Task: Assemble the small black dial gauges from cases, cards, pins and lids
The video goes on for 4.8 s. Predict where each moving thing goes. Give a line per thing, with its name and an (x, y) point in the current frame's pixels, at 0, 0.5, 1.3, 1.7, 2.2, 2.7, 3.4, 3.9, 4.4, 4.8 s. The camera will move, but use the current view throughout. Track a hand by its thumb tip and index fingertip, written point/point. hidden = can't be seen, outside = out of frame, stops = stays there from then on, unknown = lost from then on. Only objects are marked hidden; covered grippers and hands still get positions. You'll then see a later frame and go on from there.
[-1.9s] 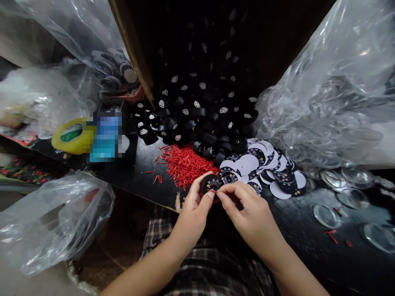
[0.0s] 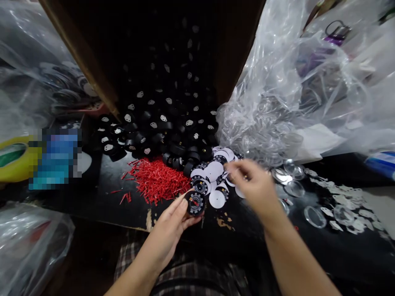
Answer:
black gauge case with dial: (195, 202) (196, 203) (193, 218) hidden hidden hidden hidden hidden hidden hidden
black round gauge case: hidden hidden hidden hidden hidden (161, 202) (184, 199) (188, 205) (169, 201) (166, 214)
round printed dial card: hidden hidden hidden hidden hidden (207, 185) (188, 202) (192, 207) (171, 201) (168, 213)
clear round lid: hidden (219, 182) (194, 214) hidden hidden hidden hidden hidden hidden hidden
left hand: (190, 200)/(196, 191) (188, 198)/(198, 200) (203, 224)/(203, 200) (105, 244)/(106, 226) (145, 154)/(142, 145) (162, 204)/(161, 193) (177, 198)/(183, 187) (190, 206)/(194, 193) (173, 205)/(174, 190) (165, 210)/(167, 198)
right hand: (228, 168)/(227, 165) (228, 177)/(222, 171) (197, 195)/(196, 213) (185, 201)/(182, 211) (197, 209)/(194, 217) (207, 184)/(206, 185) (197, 196)/(194, 195) (192, 197)/(197, 196) (198, 200)/(191, 198) (187, 192)/(190, 195)

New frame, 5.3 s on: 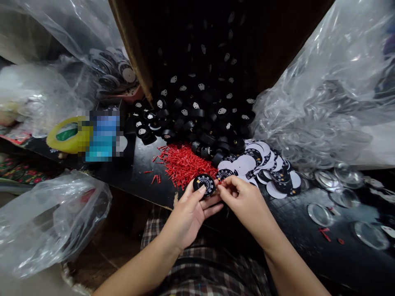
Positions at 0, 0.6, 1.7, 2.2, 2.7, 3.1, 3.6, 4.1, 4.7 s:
black round gauge case: (204, 186) (201, 184) (211, 187) (214, 188) (215, 185) (228, 191) (228, 185) (229, 198) (211, 209)
round printed dial card: (206, 185) (202, 184) (215, 189) (217, 188) (225, 190) (231, 192) (229, 185) hidden hidden
small red pointer pin: (219, 183) (215, 183) (214, 192) (216, 192) (224, 192) (231, 193) (228, 185) hidden hidden
clear round lid: hidden hidden hidden hidden hidden (290, 147) (245, 173) (230, 195) hidden
left hand: (206, 186)/(208, 180) (205, 185)/(204, 177) (217, 194)/(215, 186) (216, 195)/(217, 183) (216, 187)/(214, 175) (225, 190)/(225, 177) (217, 181)/(227, 182) (239, 205)/(236, 183) (225, 212)/(229, 194)
right hand: (219, 187)/(219, 191) (220, 187)/(219, 186) (223, 195)/(223, 203) (222, 196)/(223, 205) (227, 189)/(224, 195) (279, 146)/(280, 141) (257, 182)/(251, 170) (238, 177)/(235, 191) (210, 188)/(224, 203)

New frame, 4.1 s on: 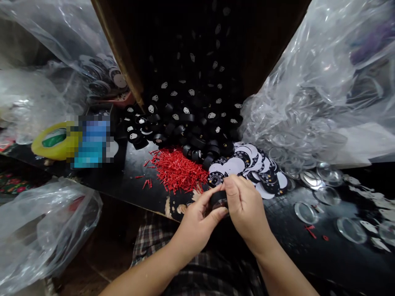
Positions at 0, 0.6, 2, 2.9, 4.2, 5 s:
black round gauge case: (218, 201) (200, 212) hidden hidden hidden hidden
black round gauge case: hidden hidden (191, 192) (207, 190) (191, 196) (201, 194)
round printed dial card: hidden hidden (225, 189) (211, 192) (192, 197) (205, 196)
left hand: (228, 207)/(225, 185) (215, 215)/(219, 197) (187, 186)/(191, 182) (207, 195)/(208, 179) (189, 197)/(191, 188) (205, 201)/(204, 190)
right hand: (226, 180)/(224, 193) (199, 192)/(213, 206) (228, 188)/(224, 186) (214, 185)/(218, 189) (208, 198)/(210, 203) (211, 201)/(210, 209)

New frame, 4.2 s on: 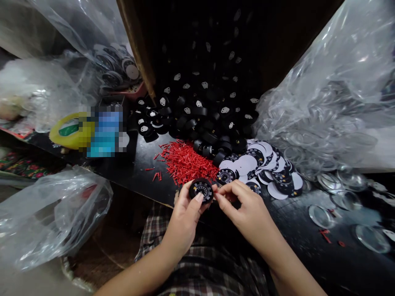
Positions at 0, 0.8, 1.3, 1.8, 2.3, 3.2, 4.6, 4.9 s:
black round gauge case: (201, 191) (212, 189) (213, 194) (212, 197) (216, 188) (228, 182) (201, 206) hidden
round printed dial card: (202, 192) (216, 191) hidden hidden hidden (229, 182) hidden hidden
small red pointer pin: (215, 192) (214, 195) hidden hidden hidden (228, 183) hidden hidden
clear round lid: hidden hidden hidden hidden hidden (232, 178) (202, 204) hidden
left hand: (200, 192)/(201, 183) (216, 196)/(215, 186) (215, 203)/(215, 185) (213, 204)/(216, 186) (214, 190)/(217, 179) (217, 179)/(228, 181) (203, 220)/(206, 199) (136, 206)/(135, 189)
right hand: (218, 194)/(220, 199) (223, 197)/(221, 205) (224, 200)/(221, 207) (221, 201)/(225, 215) (225, 192)/(221, 199) (251, 184)/(244, 173) (201, 188)/(210, 205) (205, 193)/(205, 205)

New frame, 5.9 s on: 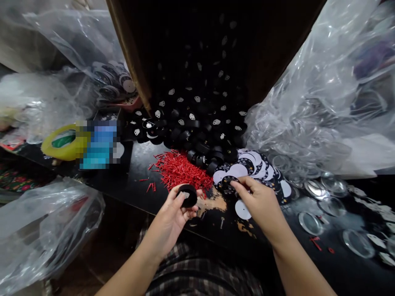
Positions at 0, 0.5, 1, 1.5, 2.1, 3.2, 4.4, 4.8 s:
black round gauge case: (186, 196) (199, 190) (211, 196) (208, 220) (183, 193) (193, 196) (208, 195) (209, 200)
round printed dial card: (229, 185) (223, 195) (215, 198) (211, 224) (183, 193) (193, 195) (211, 197) (210, 197)
left hand: (184, 191)/(187, 188) (193, 183)/(203, 178) (211, 199)/(211, 183) (208, 227)/(214, 211) (187, 193)/(187, 186) (195, 197)/(198, 189) (212, 201)/(212, 189) (212, 207)/(212, 195)
right hand: (232, 182)/(232, 185) (226, 192)/(222, 188) (219, 191)/(222, 196) (218, 221)/(215, 214) (206, 193)/(208, 198) (212, 200)/(213, 205) (218, 203)/(216, 210) (218, 207)/(218, 218)

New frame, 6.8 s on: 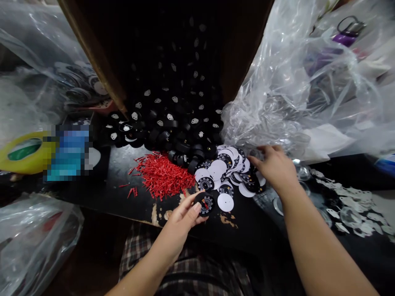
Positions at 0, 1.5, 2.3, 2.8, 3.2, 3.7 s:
black round gauge case: hidden hidden (172, 172) (182, 212) (188, 231) (185, 194)
round printed dial card: hidden hidden hidden (208, 184) (211, 180) (202, 197)
left hand: (200, 201)/(205, 193) (127, 236)/(126, 219) (168, 173)/(169, 158) (178, 203)/(183, 198) (184, 216)/(191, 218) (179, 190)/(187, 185)
right hand: (249, 156)/(259, 148) (199, 192)/(194, 202) (190, 198)/(188, 186) (205, 191)/(204, 178) (215, 181)/(213, 184) (205, 189)/(203, 185)

